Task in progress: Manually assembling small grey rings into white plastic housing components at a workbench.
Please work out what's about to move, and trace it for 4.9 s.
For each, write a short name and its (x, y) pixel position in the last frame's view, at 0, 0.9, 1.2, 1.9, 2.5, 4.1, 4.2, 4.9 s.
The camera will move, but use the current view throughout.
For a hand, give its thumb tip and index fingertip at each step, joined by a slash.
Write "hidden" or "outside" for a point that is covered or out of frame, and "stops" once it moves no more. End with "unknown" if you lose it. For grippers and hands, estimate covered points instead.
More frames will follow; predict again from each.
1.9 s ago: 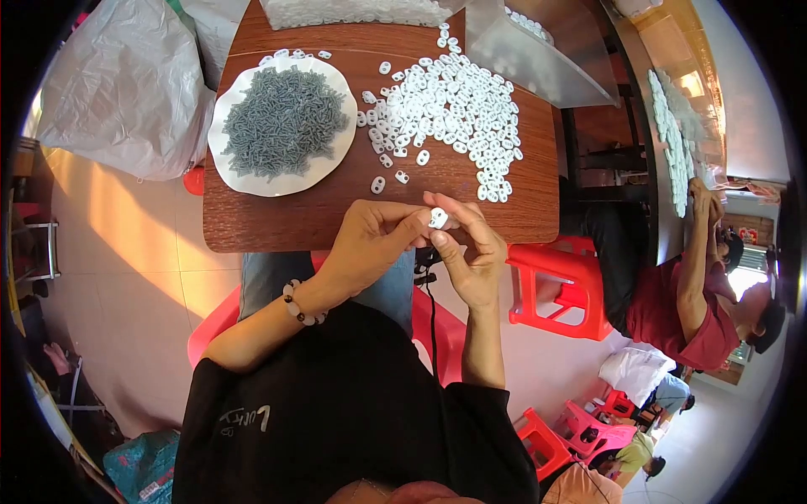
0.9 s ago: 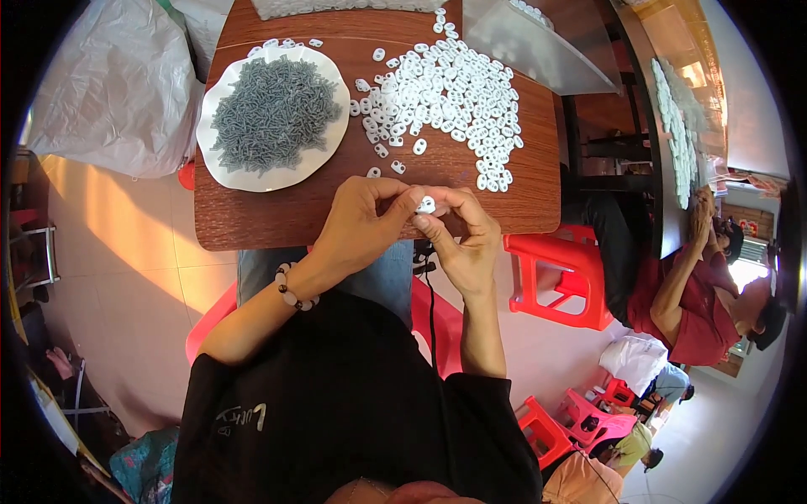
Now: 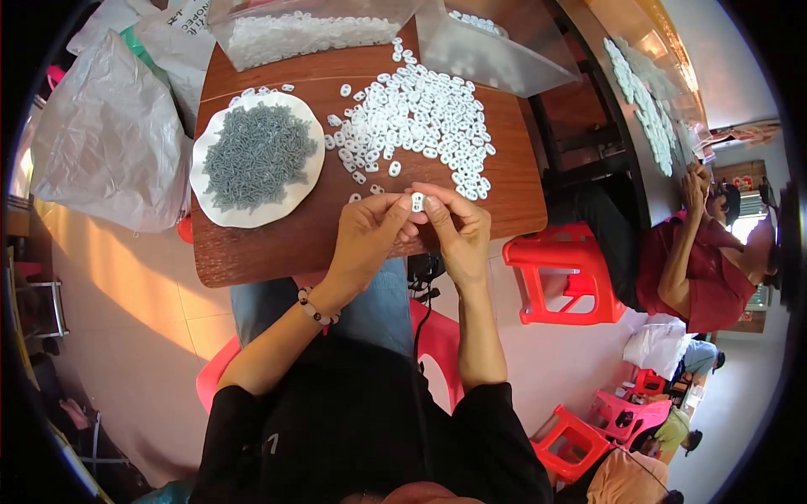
white oval plastic housing assembly: (417, 202) (403, 224) (395, 210) (410, 203) (417, 199) hidden hidden hidden
left hand: (409, 199)/(420, 203) (397, 225)/(409, 227) (386, 219)/(401, 220) (403, 209)/(416, 211) (408, 198)/(419, 202) (329, 223)/(330, 226) (331, 222)/(333, 223) (300, 196)/(293, 175)
right hand: (430, 199)/(418, 189) (411, 212)/(397, 208) (404, 216)/(395, 198) (425, 202)/(419, 207) (430, 200)/(428, 206) (431, 125)/(426, 116) (412, 152)/(401, 143) (404, 159)/(400, 154)

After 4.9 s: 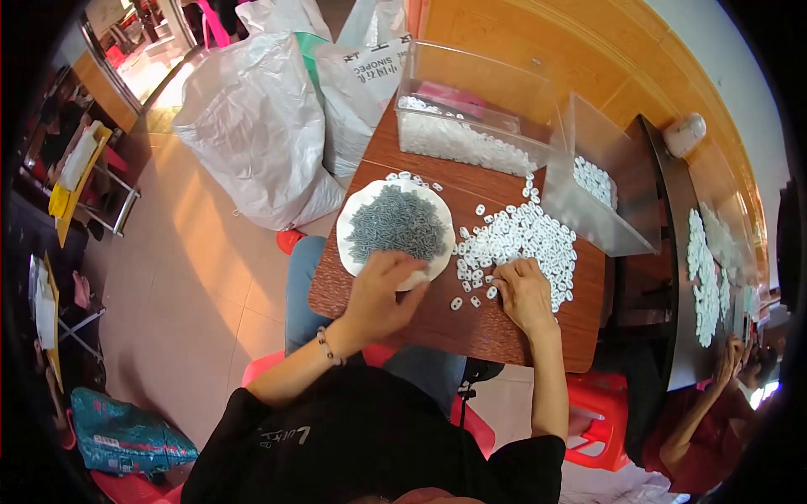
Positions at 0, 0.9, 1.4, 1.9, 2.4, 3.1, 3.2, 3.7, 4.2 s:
white plastic housing piece: hidden (488, 275) (475, 264) hidden hidden (474, 302) (478, 304) (491, 312) (486, 319)
small grey spring: hidden hidden (431, 227) (458, 273) (463, 284) (469, 298) (472, 299) (483, 306) (481, 316)
left hand: (421, 282)/(423, 266) (405, 237)/(408, 229) (429, 236)/(429, 223) (453, 275)/(454, 264) (462, 300)/(465, 305) (461, 297)/(465, 301) (462, 296)/(465, 300) (477, 302)/(479, 304) (478, 312)/(478, 314)
right hand: (502, 281)/(501, 276) (495, 282)/(493, 274) (480, 269)/(481, 264) (461, 288)/(466, 282) (473, 307)/(478, 303) (477, 311)/(478, 296) (477, 311)/(479, 295) (495, 311)/(490, 313) (493, 319)/(490, 324)

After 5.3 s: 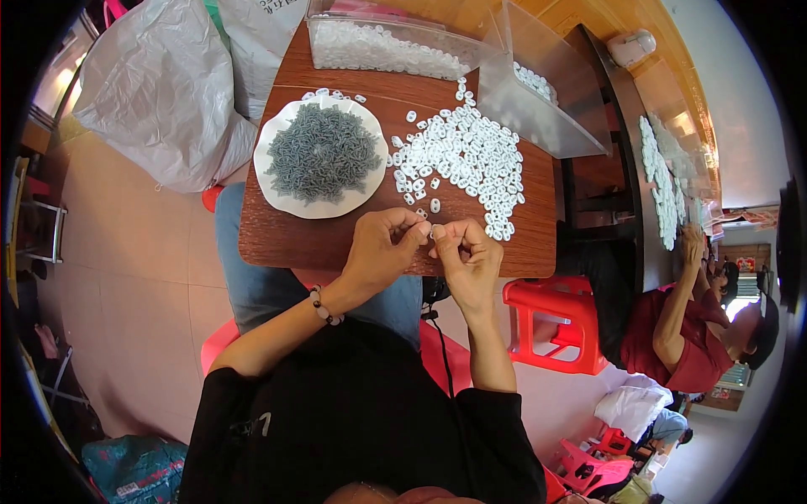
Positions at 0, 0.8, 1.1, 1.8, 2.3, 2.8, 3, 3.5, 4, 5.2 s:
white plastic housing piece: (434, 233) (435, 226) (439, 226) (434, 231) (431, 232) (434, 229) (435, 229) (437, 232) (434, 230) (498, 243)
left hand: (426, 229)/(425, 231) (423, 218)/(429, 229) (418, 213)/(428, 230) (424, 226)/(428, 229) (422, 226)/(424, 232) (423, 225)/(428, 232) (419, 220)/(431, 236) (427, 227)/(430, 232) (426, 224)/(430, 230) (456, 186)/(457, 173)

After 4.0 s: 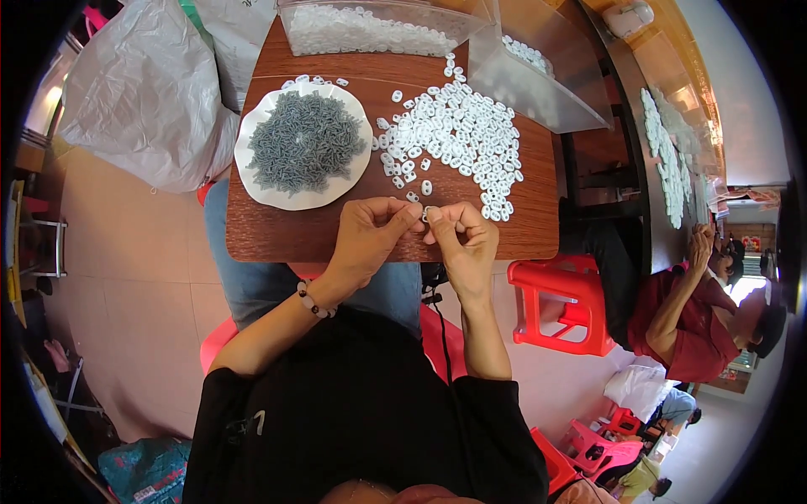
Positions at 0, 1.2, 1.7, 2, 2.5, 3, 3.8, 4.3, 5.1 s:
white plastic housing piece: (426, 214) (496, 225) (500, 227) (495, 224) (474, 215) (447, 223) (443, 227) (450, 224) (453, 219)
white oval plastic shell: hidden hidden hidden (465, 178) (447, 224) (440, 222) (432, 224) (434, 220) (434, 236)
small grey spring: (422, 215) hidden hidden hidden (470, 210) hidden hidden hidden (446, 215)
left hand: (416, 208)/(421, 215) (449, 166)/(450, 152) (459, 174)/(459, 165) (462, 180)/(456, 182) (443, 219)/(451, 222) (437, 223)/(441, 216) (430, 229)/(436, 221) (425, 218)/(434, 216) (427, 228)/(434, 224)
right hand: (435, 212)/(432, 224) (504, 225)/(497, 230) (508, 228)/(500, 233) (505, 224)/(496, 229) (485, 214)/(475, 217) (456, 222)/(446, 228) (453, 225)/(443, 234) (457, 223)/(449, 228) (460, 220)/(453, 223)

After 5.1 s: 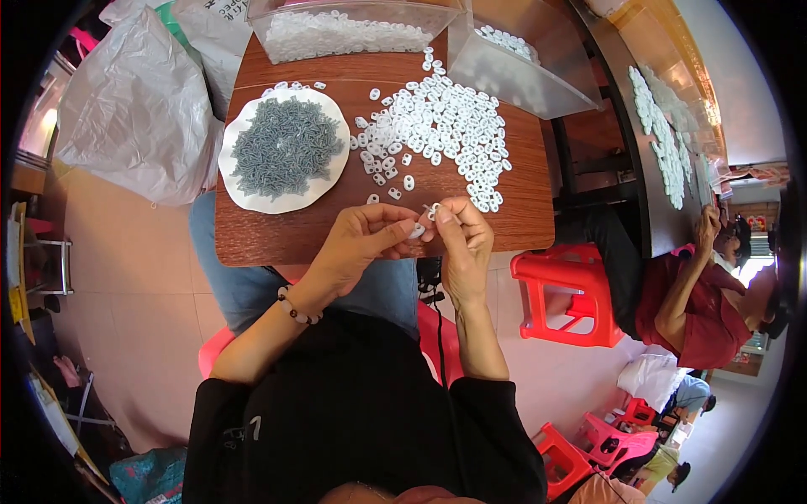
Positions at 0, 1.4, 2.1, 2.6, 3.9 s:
white plastic housing piece: (434, 212) (427, 229) (426, 229) (424, 229) (430, 250)
white oval plastic shell: (416, 231) (411, 222) (409, 222) hidden (426, 244)
small grey spring: (426, 208) (419, 229) (419, 228) (418, 228) hidden
right hand: (441, 212)/(434, 216) (434, 226)/(434, 235) (434, 226)/(435, 235) (431, 226)/(433, 236) (435, 259)/(406, 219)

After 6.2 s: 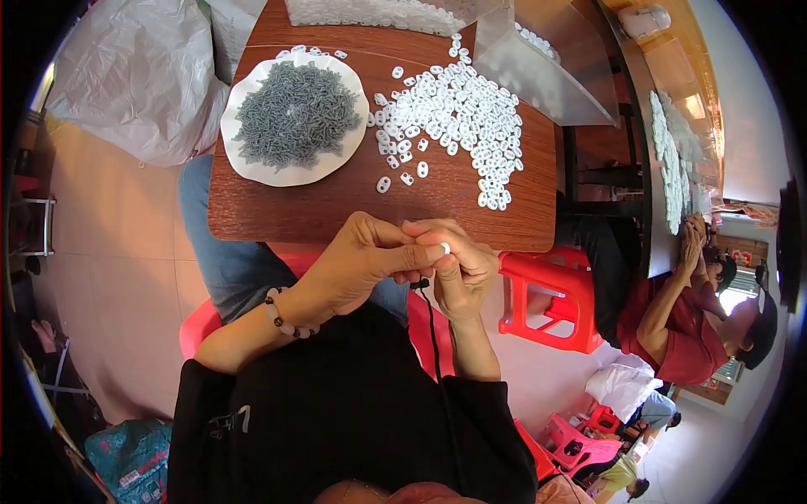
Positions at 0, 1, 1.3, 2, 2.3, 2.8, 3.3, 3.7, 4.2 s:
white plastic housing piece: (445, 248) (439, 224) (441, 226) (444, 221) (439, 217) (431, 211) (429, 212) (468, 172) hidden
white oval plastic shell: (445, 248) (438, 223) (439, 225) (443, 221) (438, 216) (430, 211) (429, 212) (468, 172) hidden
left hand: (434, 250)/(434, 267) (423, 216)/(433, 238) (427, 223)/(434, 245) (428, 220)/(439, 228) (425, 216)/(437, 223) (415, 208)/(428, 215) (418, 208)/(426, 221) (390, 197)/(392, 217) (376, 202)/(366, 227)
right hand: (441, 259)/(419, 235) (449, 233)/(425, 194) (447, 233)/(426, 203) (449, 228)/(429, 195) (449, 226)/(430, 189) (465, 219)/(439, 189) (448, 212)/(430, 202) (480, 174)/(477, 170) (589, 67)/(586, 65)

